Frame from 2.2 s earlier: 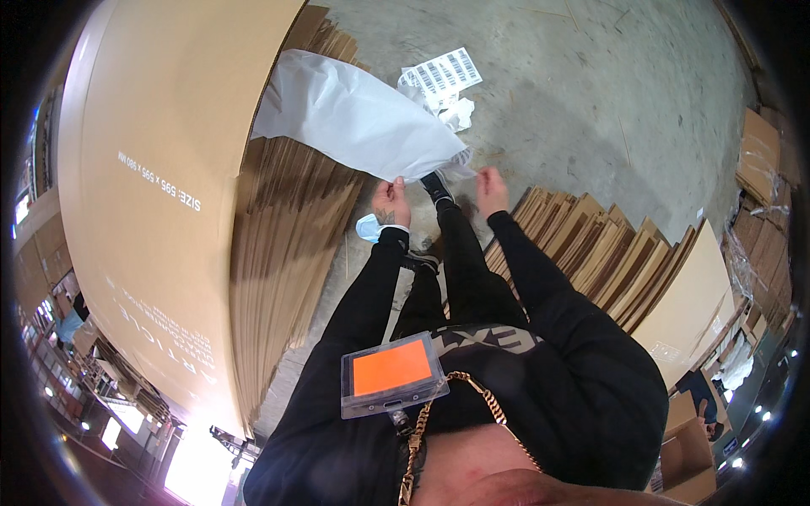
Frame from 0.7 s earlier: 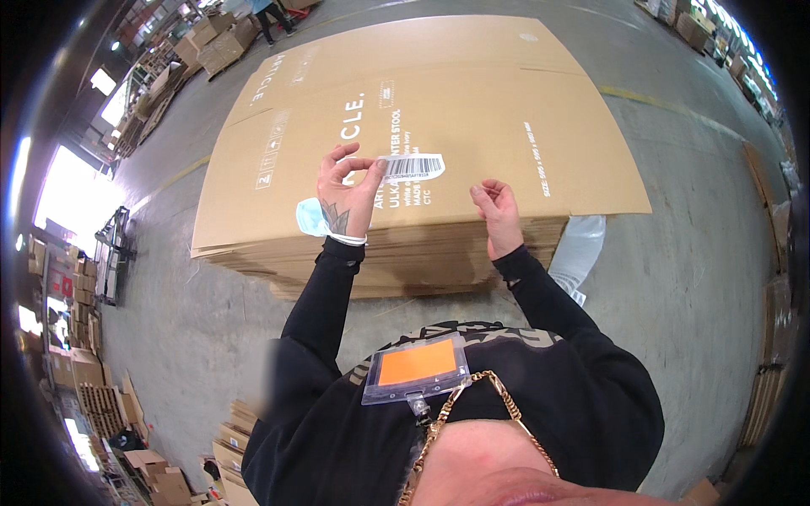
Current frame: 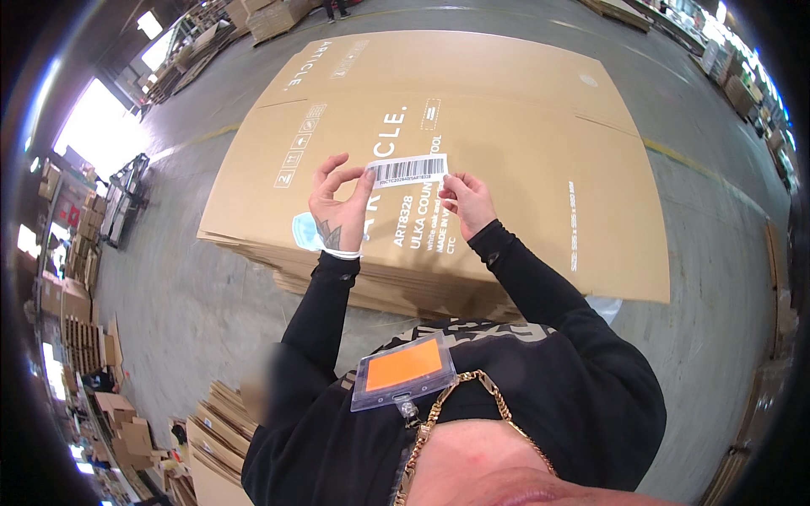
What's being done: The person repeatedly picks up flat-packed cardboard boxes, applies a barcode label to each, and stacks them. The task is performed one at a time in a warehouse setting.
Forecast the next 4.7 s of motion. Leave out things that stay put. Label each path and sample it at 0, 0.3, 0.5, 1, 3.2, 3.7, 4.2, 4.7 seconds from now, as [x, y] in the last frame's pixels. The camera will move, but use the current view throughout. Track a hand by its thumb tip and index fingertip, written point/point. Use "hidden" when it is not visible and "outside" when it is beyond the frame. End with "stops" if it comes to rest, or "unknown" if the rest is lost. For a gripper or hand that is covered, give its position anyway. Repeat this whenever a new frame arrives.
white barcode label: [408, 170] [423, 151] [435, 137] [427, 122] [428, 131] [431, 121] stops
flat-packed cardboard box: [430, 126] [430, 126] [430, 126] [430, 126] [430, 126] [430, 126] [430, 126] [413, 148]
left hand: [371, 174]/[366, 171] [379, 179]/[396, 172] [408, 164]/[427, 155] [406, 130]/[424, 128] [411, 134]/[428, 132] [390, 200]/[416, 190] [410, 241]/[428, 224] [418, 281]/[408, 247]
right hand: [445, 176]/[443, 180] [453, 127]/[453, 134] [449, 113]/[453, 117] [433, 104]/[437, 102] [422, 121]/[423, 101] [425, 153]/[420, 125] [430, 171]/[426, 162] [468, 96]/[491, 91]

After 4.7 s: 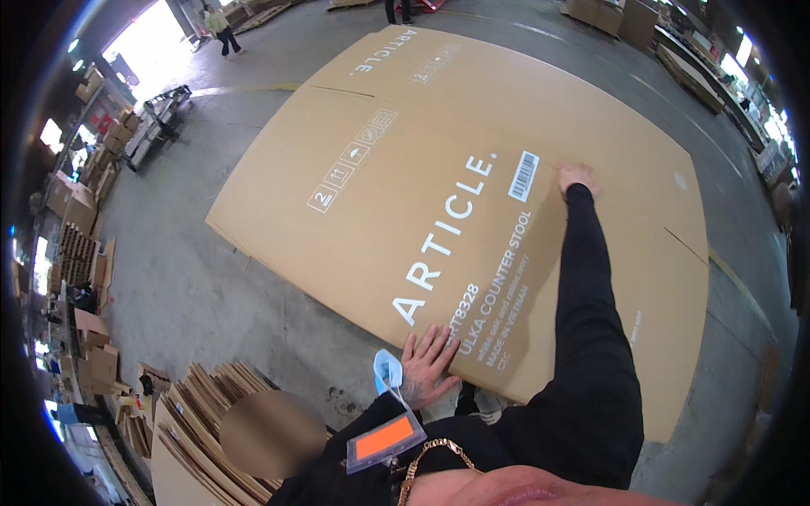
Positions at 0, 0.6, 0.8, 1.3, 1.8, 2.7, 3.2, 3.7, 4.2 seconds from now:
white barcode label: [523, 176] [535, 168] [524, 181] [518, 182] [489, 167] outside outside hidden hidden
flat-packed cardboard box: [494, 183] [534, 217] [504, 244] [472, 283] [430, 389] outside outside outside hidden
left hand: [460, 374]/[464, 338] [382, 288]/[381, 294] [378, 280]/[381, 282] [350, 259]/[356, 251] [285, 336]/[284, 315] outside outside [323, 485]/[335, 483] [466, 384]/[468, 370]
right hand: [583, 161]/[607, 162] [563, 433]/[544, 426] [581, 422]/[564, 399] [560, 382]/[559, 367] [590, 419]/[583, 397] [263, 481]/[261, 475] [274, 496]/[278, 491] [354, 428]/[354, 419] [517, 384]/[542, 361]

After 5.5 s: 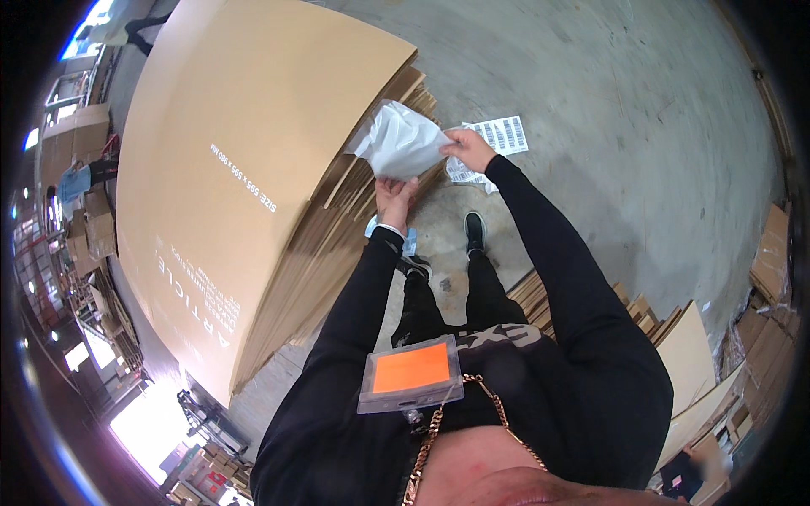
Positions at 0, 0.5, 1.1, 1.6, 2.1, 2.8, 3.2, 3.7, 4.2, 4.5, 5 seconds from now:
white backing sheet of barcode labels: [402, 139] [389, 152] [401, 157] [389, 148] [375, 138] [419, 151] [412, 148] [414, 150] [413, 142] stops
flat-packed cardboard box: [202, 164] [202, 164] [202, 164] [179, 154] [168, 143] [207, 195] stops
white barcode label: hidden hidden hidden hidden hidden hidden [423, 157] [428, 161] [436, 155] [439, 155] [445, 153]
left hand: [413, 178]/[401, 169] [393, 153]/[386, 144] [372, 91]/[357, 68] [391, 80]/[408, 61] [377, 66]/[400, 46] [410, 101]/[403, 84] [392, 181]/[377, 176] [397, 172]/[402, 176] [402, 177]/[406, 184] stops
right hand: [436, 152]/[430, 140] [412, 144]/[389, 101] [384, 123]/[395, 109] [381, 126]/[398, 115] [363, 98]/[376, 82] [426, 148]/[445, 110] [441, 150]/[443, 148] [454, 132]/[463, 121] [409, 189]/[418, 185] [410, 185]/[418, 182] [437, 184]/[438, 179]

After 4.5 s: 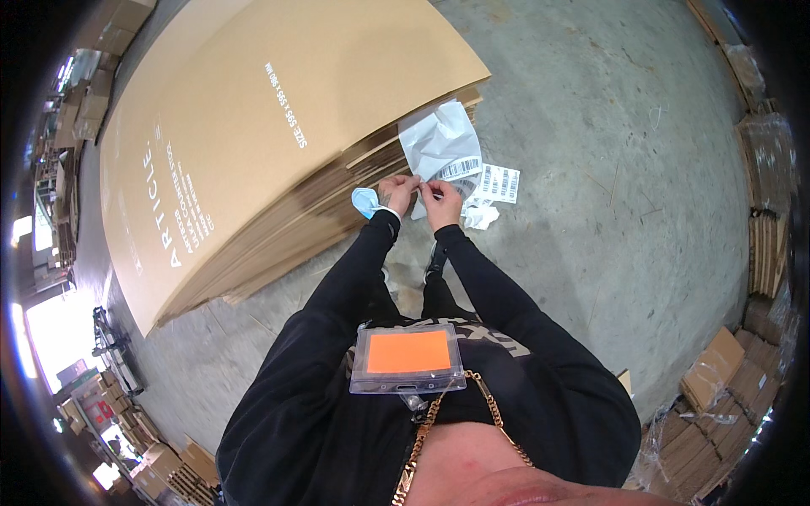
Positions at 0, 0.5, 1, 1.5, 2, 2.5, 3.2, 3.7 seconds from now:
white barcode label: [456, 170] [459, 171] [557, 215] [391, 194] [198, 244] [139, 275] [156, 192] [153, 133]
left hand: [418, 175]/[417, 183] [414, 173]/[413, 181] [409, 178]/[395, 170] [376, 230]/[364, 203] [177, 257]/[173, 263] [134, 280]/[132, 287] [142, 237]/[146, 228] [145, 175]/[151, 156]
right hand: [421, 184]/[427, 185] [441, 193]/[443, 190] [554, 231]/[555, 231] [402, 188]/[403, 199] [212, 210]/[231, 216] [161, 214]/[186, 220] [165, 157]/[169, 155] [152, 115]/[150, 102]

